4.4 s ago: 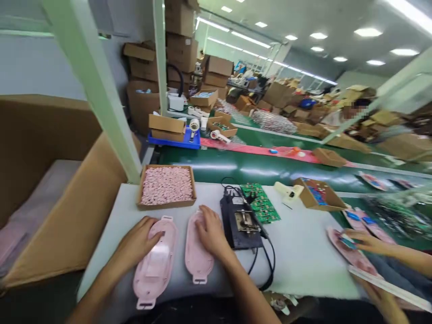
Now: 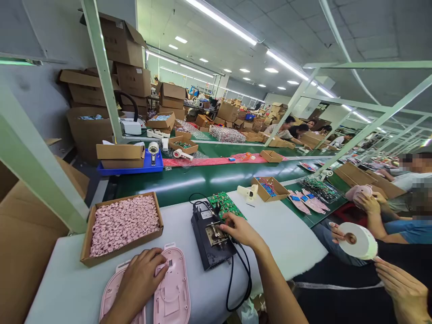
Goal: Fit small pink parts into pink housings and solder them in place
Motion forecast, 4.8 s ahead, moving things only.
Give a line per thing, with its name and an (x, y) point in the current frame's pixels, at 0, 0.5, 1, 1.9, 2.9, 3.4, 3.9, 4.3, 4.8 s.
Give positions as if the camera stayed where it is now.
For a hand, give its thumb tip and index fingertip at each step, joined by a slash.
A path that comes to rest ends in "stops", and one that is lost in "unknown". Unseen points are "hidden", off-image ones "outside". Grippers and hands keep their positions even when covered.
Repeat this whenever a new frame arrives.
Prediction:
pink oval housing: (116, 293) (116, 293) (116, 293) (116, 293) (116, 293) (116, 293) (116, 293) outside outside
pink oval housing: (171, 290) (174, 311) (176, 314) (177, 315) (177, 314) (177, 314) (177, 314) (173, 322) (173, 322)
black soldering iron: (228, 230) (234, 225) (198, 276) (193, 279) (193, 280) (192, 281) (192, 280) (163, 296) (137, 308)
left hand: (162, 264)/(164, 263) (166, 280)/(165, 277) (168, 281)/(166, 279) (168, 281)/(167, 280) (169, 281)/(167, 280) (169, 281)/(167, 280) (170, 282)/(167, 280) (118, 300)/(119, 295) (119, 302)/(123, 298)
right hand: (222, 222)/(223, 219) (245, 237)/(245, 216) (207, 271)/(208, 279) (200, 281)/(204, 282) (200, 283)/(203, 287) (200, 282)/(204, 286) (201, 275)/(206, 280) (178, 289)/(182, 288) (156, 292)/(161, 302)

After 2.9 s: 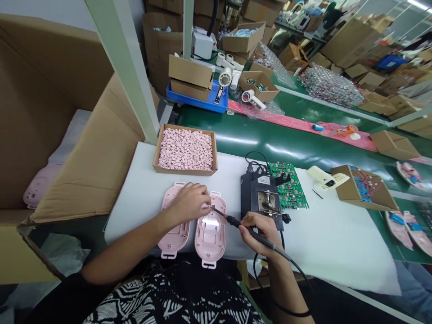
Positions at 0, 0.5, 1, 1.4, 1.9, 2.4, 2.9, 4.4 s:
black soldering iron: (250, 230) (249, 231) (250, 229) (229, 224) (214, 221) (211, 221) (210, 221) (319, 211)
left hand: (209, 207)/(207, 206) (210, 208)/(207, 206) (211, 209)/(208, 206) (174, 201)/(175, 197) stops
right hand: (241, 227)/(244, 232) (241, 226)/(245, 231) (244, 222)/(247, 228) (222, 221)/(224, 222) (204, 213)/(206, 221) (201, 213)/(203, 220) (200, 214)/(202, 221) (304, 207)/(315, 202)

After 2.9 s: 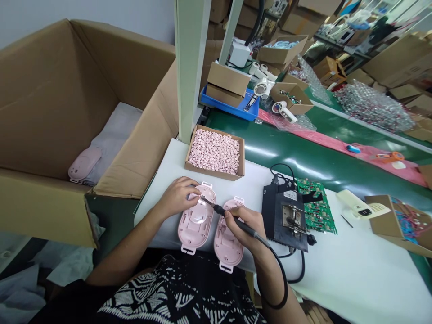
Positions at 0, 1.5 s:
black soldering iron: (238, 221) (362, 235)
right hand: (228, 213)/(229, 220) (344, 228)/(358, 224)

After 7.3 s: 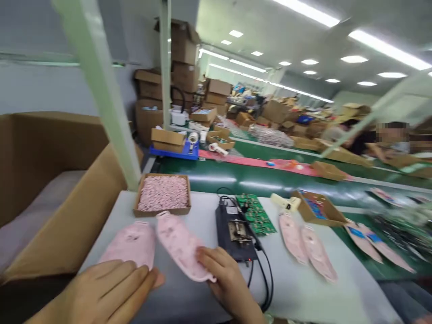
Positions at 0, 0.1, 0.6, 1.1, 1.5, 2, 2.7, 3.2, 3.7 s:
pink oval housing: (130, 250) (140, 265) (153, 270) (152, 276) stops
pink oval housing: (182, 247) (192, 255) stops
left hand: (147, 288)/(158, 285) (151, 290)/(154, 293) outside/(166, 303) (166, 203)/(162, 203) (162, 198)/(163, 201) (155, 195)/(156, 198) (150, 253)/(153, 255) (156, 253)/(157, 255) (152, 251)/(153, 253)
right hand: (199, 273)/(185, 263) (216, 279)/(197, 264) (184, 300)/(191, 268) (177, 200)/(176, 200) (179, 191)/(177, 192) (181, 197)/(179, 196) (193, 237)/(192, 237) stops

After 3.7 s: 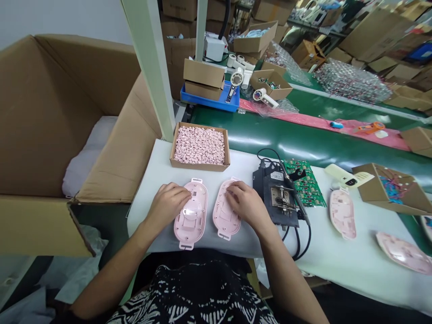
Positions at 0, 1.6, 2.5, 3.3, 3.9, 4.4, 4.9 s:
black soldering iron: (299, 202) (299, 202) (299, 202) (311, 187) (347, 236) (285, 231) (279, 226)
pink oval housing: (191, 213) (195, 209) (192, 200) stops
pink oval housing: (227, 208) (226, 211) (225, 218) (226, 222) stops
left hand: (189, 196)/(190, 197) (195, 185)/(192, 175) (222, 199)/(221, 188) (224, 202)/(224, 202) stops
right hand: (229, 193)/(227, 191) (228, 190)/(230, 176) (228, 197)/(232, 182) (328, 204)/(317, 202) (375, 250)/(336, 222) (268, 221)/(265, 216) (258, 220)/(260, 215)

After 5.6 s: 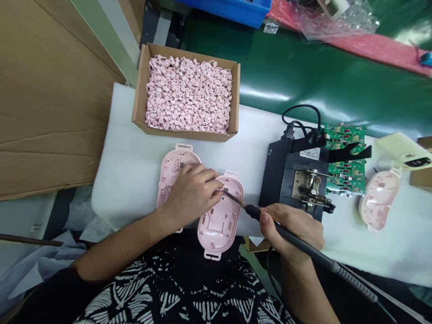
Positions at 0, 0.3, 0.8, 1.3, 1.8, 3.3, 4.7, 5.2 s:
black soldering iron: (287, 234) (287, 233) (287, 233) (286, 233) (286, 232) hidden (228, 182) (228, 182)
pink oval housing: (175, 182) (175, 182) (175, 182) (175, 182) (175, 182) (179, 191) (184, 196) (184, 196)
left hand: (220, 187)/(220, 190) (220, 187)/(219, 190) (221, 187)/(220, 189) (221, 187)/(220, 189) (221, 186)/(219, 189) (166, 165)/(166, 158) (179, 166)/(180, 165) (178, 166)/(181, 165)

